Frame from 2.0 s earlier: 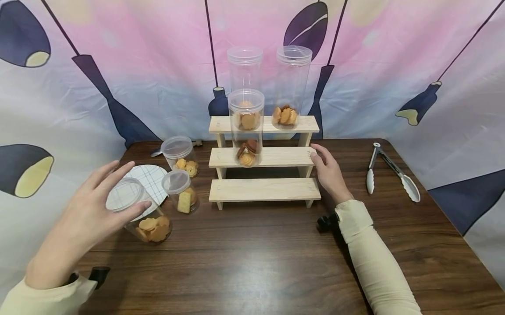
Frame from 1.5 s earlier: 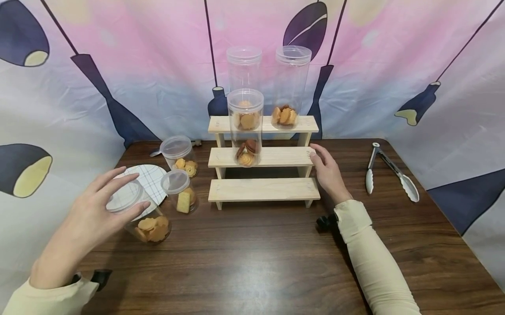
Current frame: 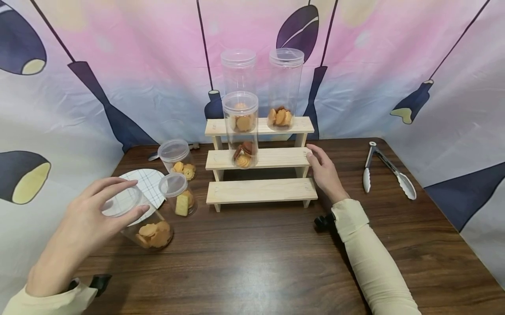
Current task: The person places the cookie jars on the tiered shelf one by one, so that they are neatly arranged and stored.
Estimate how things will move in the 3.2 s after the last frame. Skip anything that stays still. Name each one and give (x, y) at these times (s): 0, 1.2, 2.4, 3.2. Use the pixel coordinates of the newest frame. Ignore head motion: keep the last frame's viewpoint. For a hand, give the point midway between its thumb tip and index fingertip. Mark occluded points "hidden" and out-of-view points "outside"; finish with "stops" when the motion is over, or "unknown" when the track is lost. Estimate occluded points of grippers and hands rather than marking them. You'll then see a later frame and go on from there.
tall clear jar of golden cookies: (140, 218) (243, 188) (292, 138) (288, 130)
left hand: (134, 197) (252, 167) (307, 110) (300, 101)

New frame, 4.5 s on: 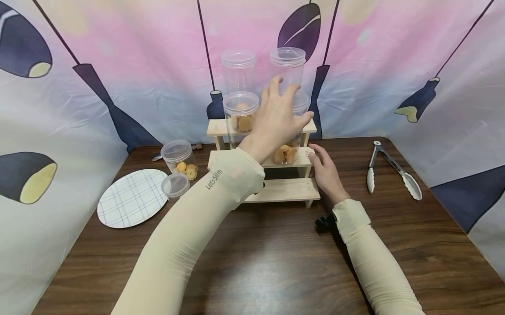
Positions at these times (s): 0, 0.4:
left hand: (301, 98) (310, 94)

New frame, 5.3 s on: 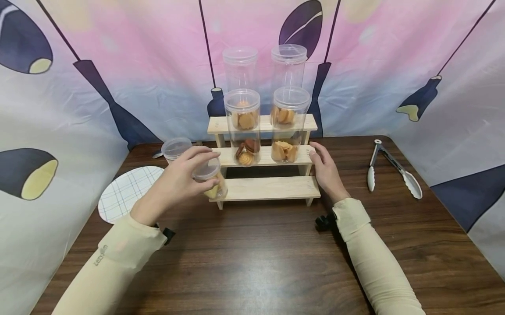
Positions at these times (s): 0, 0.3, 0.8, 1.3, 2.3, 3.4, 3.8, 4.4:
small clear jar with yellow biscuit: (211, 179) (230, 180) (246, 180) stops
left hand: (212, 168) (232, 170) (250, 171) (253, 170) (253, 170) (248, 170) (219, 153) (182, 141)

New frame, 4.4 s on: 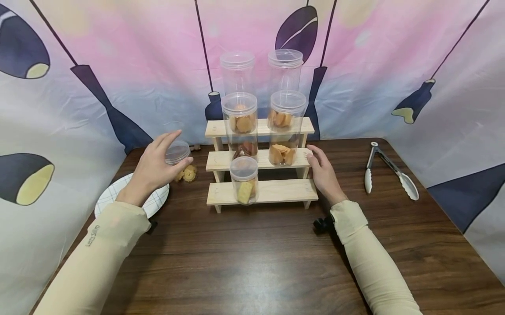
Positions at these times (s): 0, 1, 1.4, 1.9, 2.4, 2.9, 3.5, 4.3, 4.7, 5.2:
short wide clear jar of round cookies: (179, 162) (179, 162) (182, 161) (182, 161) (181, 161) (181, 164) (178, 173) (208, 202) (239, 210) (273, 197)
left hand: (180, 145) (175, 149) (176, 151) (177, 154) (177, 153) (174, 155) (173, 166) (208, 200) (240, 212) (275, 199)

